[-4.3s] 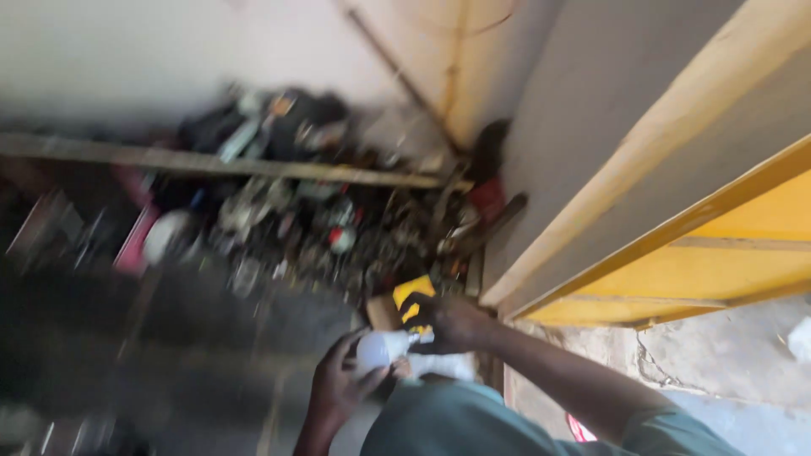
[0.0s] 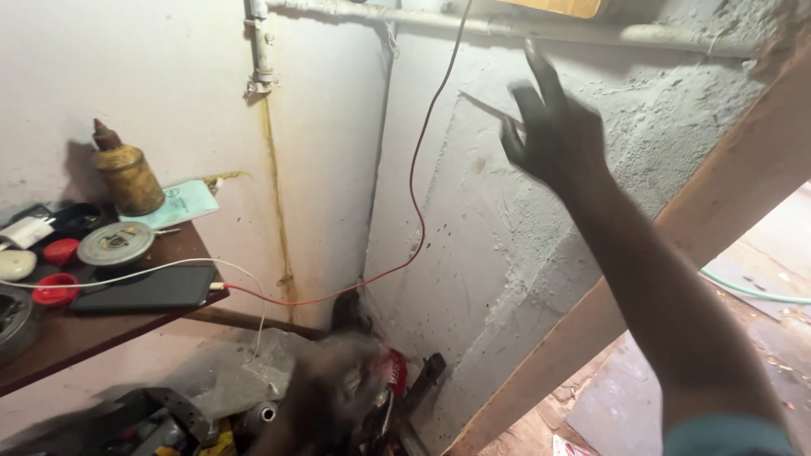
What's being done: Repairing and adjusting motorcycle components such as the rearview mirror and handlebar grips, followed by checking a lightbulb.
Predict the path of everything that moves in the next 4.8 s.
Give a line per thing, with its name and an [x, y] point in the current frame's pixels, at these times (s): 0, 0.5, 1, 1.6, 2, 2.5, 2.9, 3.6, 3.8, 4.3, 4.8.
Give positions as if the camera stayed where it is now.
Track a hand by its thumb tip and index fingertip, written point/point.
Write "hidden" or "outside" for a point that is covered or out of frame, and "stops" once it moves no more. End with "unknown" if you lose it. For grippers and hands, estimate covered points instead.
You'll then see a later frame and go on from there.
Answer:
right hand: [511, 118]/[521, 89] [494, 43]/[499, 44] [473, 58]/[481, 51] [228, 276]/[225, 261] [234, 389]/[230, 370] outside outside outside outside outside outside

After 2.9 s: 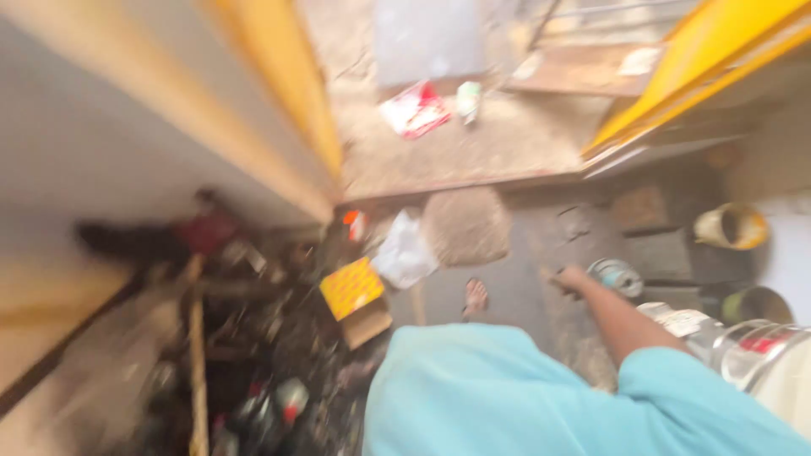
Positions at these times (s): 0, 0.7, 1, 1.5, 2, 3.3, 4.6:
right hand: [546, 279]/[559, 288] [580, 224]/[582, 226] [598, 202]/[602, 207] [585, 139]/[590, 145] outside outside outside

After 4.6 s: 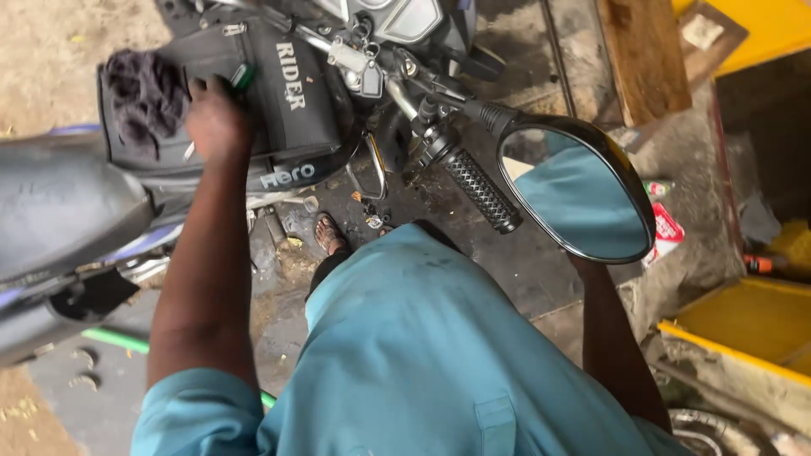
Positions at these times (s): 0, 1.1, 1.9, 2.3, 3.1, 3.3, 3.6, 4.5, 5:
green-handled screwdriver: [231, 91] [477, 63] [474, 78] [487, 70] [471, 49] [455, 69] [459, 95] [465, 109] [457, 95]
motorcycle handlebar with black grip and mirror: [444, 142] [444, 142] [444, 142] [444, 142] [444, 142] [433, 130] [431, 136] [453, 155] [469, 153]
left hand: [242, 97]/[221, 85] [483, 91]/[477, 45] [483, 106]/[486, 48] [483, 104]/[482, 66] [394, 146]/[394, 135] [410, 157]/[407, 143] [418, 148]/[415, 135] [483, 161]/[420, 132] [481, 154]/[419, 133]
right hand: [567, 224]/[567, 217] [493, 52]/[483, 29] [486, 77]/[486, 47] [493, 77]/[487, 34] [502, 8]/[458, 62] [513, 13]/[504, 77] [514, 16]/[486, 43] [503, 53]/[472, 74] [431, 21]/[424, 36]

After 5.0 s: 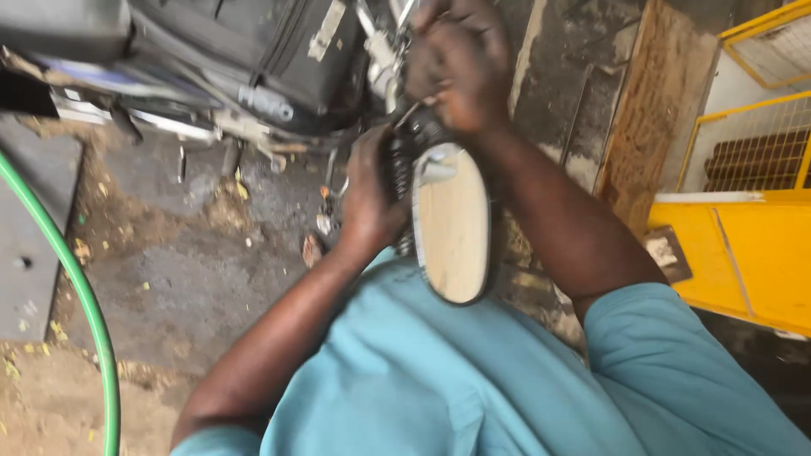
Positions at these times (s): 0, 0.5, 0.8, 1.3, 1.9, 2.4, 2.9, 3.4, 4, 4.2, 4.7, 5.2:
green-handled screwdriver: [431, 96] [507, 51] [485, 71] [486, 71] [488, 70] [485, 68] [442, 54] [488, 64] [466, 56] [459, 54] [473, 68] [448, 68]
motorcycle handlebar with black grip and mirror: [405, 137] [491, 135] [462, 126] [426, 126] [403, 131] [404, 128] [450, 118] [469, 117] [488, 114] [486, 112] [520, 128] [513, 114]
left hand: [428, 177]/[387, 119] [413, 176]/[376, 143] [402, 201]/[382, 179] [384, 215]/[370, 195] [357, 249]/[350, 231] [362, 254]/[356, 236] [409, 217]/[402, 198] [418, 214]/[412, 196] [429, 200]/[403, 167] [433, 205]/[407, 167] [461, 192]/[404, 144] [453, 190]/[404, 151]
right hand: [443, 19]/[431, 26] outside/[539, 21] [473, 34]/[469, 55] [467, 38]/[470, 63] [467, 56]/[475, 72] [496, 49]/[481, 77] outside/[414, 30] [499, 31]/[490, 76] [456, 7]/[466, 65] [460, 20]/[471, 70] [491, 25]/[488, 62] outside

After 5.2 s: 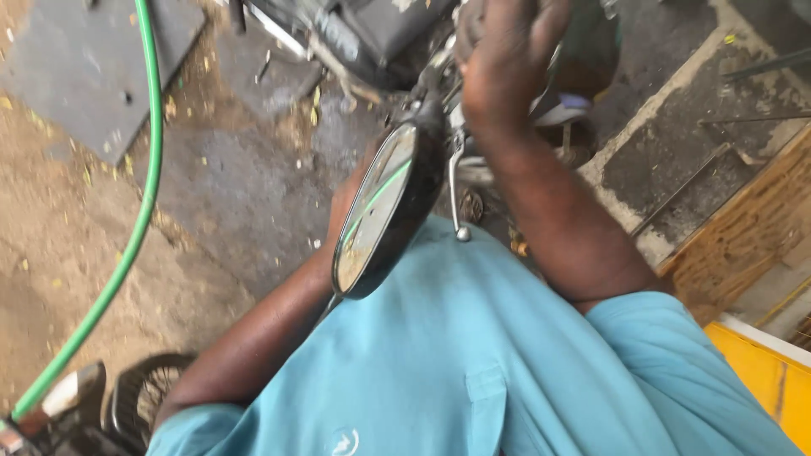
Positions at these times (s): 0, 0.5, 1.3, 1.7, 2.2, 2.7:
green-handled screwdriver: [475, 57] [541, 106] hidden hidden hidden hidden
left hand: [426, 188]/[397, 127] [392, 184]/[403, 176] [373, 180]/[390, 176] [400, 197]/[411, 177] [383, 160]/[393, 146] [383, 150]/[393, 134]
right hand: outside [610, 7]/[577, 45] [473, 156]/[476, 133] [463, 130]/[462, 127] [458, 147]/[461, 123] [461, 145]/[461, 104]

